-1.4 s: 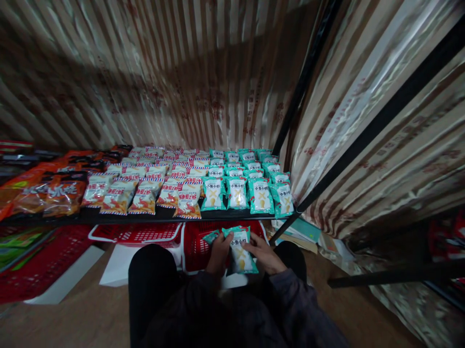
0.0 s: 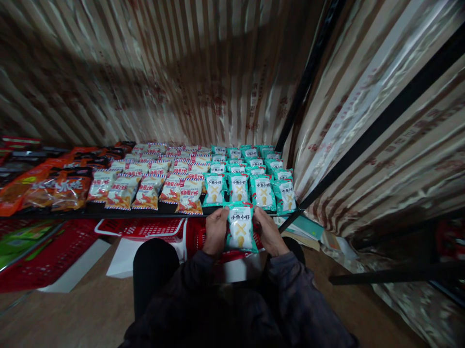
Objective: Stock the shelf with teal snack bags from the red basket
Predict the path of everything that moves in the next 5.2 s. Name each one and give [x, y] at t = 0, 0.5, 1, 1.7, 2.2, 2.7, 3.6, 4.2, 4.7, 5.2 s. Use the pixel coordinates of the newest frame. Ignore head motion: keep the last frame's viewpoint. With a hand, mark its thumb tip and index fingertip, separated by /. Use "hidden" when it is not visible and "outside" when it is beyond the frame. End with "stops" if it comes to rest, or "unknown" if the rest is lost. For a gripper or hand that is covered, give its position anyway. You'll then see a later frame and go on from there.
teal snack bag: [240, 228] [238, 210] [239, 212] [234, 213] [242, 205] [243, 205] [240, 221] [245, 219] [246, 218] [236, 207]
left hand: [232, 206]/[231, 217] [226, 192]/[225, 202] [224, 193]/[223, 202] [222, 193]/[220, 197] [232, 199]/[226, 194] [240, 199]/[236, 194] [236, 203]/[238, 204] [240, 207]/[242, 206] [246, 217]/[244, 208] [236, 205]/[234, 200]
right hand: [255, 209]/[249, 207] [242, 228]/[245, 229] [242, 229]/[244, 227] [249, 226]/[249, 223] [259, 220]/[258, 217] [256, 223]/[253, 218] [257, 201]/[253, 201] [258, 199]/[258, 205] [257, 196]/[258, 203] [252, 211]/[248, 210]

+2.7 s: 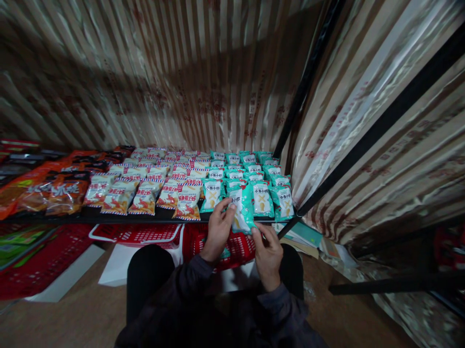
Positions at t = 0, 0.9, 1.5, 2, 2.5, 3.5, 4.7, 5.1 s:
teal snack bag: [240, 211] [238, 228] [243, 226] [243, 224] [234, 213] [237, 215] [240, 224] [240, 226]
left hand: [238, 206]/[234, 200] [234, 209]/[236, 210] [238, 213]/[240, 212] [244, 223]/[242, 215] [234, 211]/[232, 206] [236, 214]/[229, 204] [236, 222]/[233, 219] [236, 225]/[231, 222]
right hand: [254, 230]/[251, 225] [254, 208]/[251, 207] [256, 205]/[256, 212] [255, 202]/[256, 209] [250, 218]/[246, 216] [247, 232]/[242, 213] [248, 233]/[246, 224] [246, 237]/[244, 230]

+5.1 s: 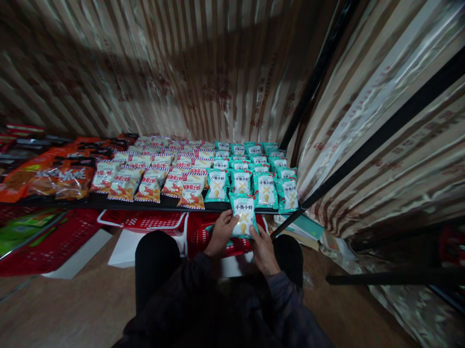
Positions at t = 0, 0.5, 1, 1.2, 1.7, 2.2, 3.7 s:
teal snack bag: [244, 216] [242, 219] [238, 216] [233, 207] [223, 195] [236, 196] [241, 189]
left hand: [240, 215]/[235, 212] [239, 219]/[234, 213] [239, 216]/[233, 210] [232, 208]/[227, 203] [222, 196]/[218, 191] [234, 197]/[229, 192] [237, 193]/[230, 186]
right hand: [250, 226]/[247, 220] [246, 222]/[244, 217] [242, 219]/[242, 214] [236, 212]/[236, 206] [227, 199]/[226, 194] [239, 201]/[242, 194] [244, 196]/[247, 189]

